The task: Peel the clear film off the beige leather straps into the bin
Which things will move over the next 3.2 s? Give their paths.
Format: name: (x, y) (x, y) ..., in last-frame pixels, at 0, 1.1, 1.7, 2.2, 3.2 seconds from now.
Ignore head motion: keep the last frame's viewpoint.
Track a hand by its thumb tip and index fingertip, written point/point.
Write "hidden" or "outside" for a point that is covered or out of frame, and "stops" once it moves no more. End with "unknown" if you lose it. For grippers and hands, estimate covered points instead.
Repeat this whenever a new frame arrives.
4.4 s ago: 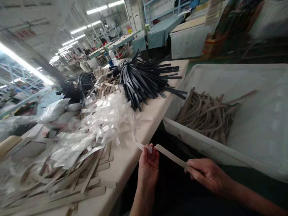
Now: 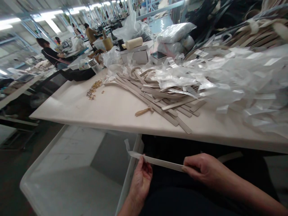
beige leather strap: (182, 169) (184, 158) (186, 161) (177, 161) (204, 167)
clear film sleeve: (130, 152) (131, 149) (136, 144) (146, 146) (165, 151)
left hand: (142, 158)/(143, 156) (151, 155)/(151, 153) (155, 154)/(156, 152) (159, 153)/(160, 152) (159, 150)/(160, 148)
right hand: (181, 167)/(190, 177) (168, 157)/(173, 164) (168, 156)/(171, 163) (169, 155)/(172, 161) (210, 167)/(217, 177)

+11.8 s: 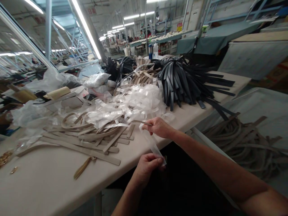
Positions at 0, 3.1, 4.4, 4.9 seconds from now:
beige leather strap: (144, 123) (141, 182) (130, 191) (130, 190)
clear film sleeve: (153, 146) (87, 170) (96, 189) (96, 187)
left hand: (164, 159)/(165, 161) (115, 188)/(114, 183) (135, 191)/(138, 189) (142, 191)/(144, 187)
right hand: (142, 126)/(148, 132) (151, 183)/(155, 192) unknown

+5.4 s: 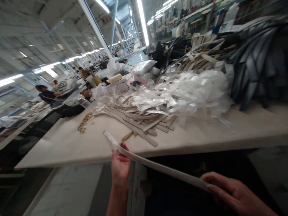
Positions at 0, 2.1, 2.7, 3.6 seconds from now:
beige leather strap: (184, 178) outside outside (272, 206)
clear film sleeve: (151, 164) hidden outside (267, 210)

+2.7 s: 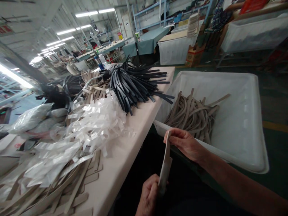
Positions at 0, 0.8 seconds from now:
beige leather strap: (165, 168) (154, 175)
clear film sleeve: (165, 175) (154, 181)
left hand: (158, 180)/(167, 187) (155, 160)/(156, 163)
right hand: (169, 138)/(167, 138) (159, 149)/(158, 150)

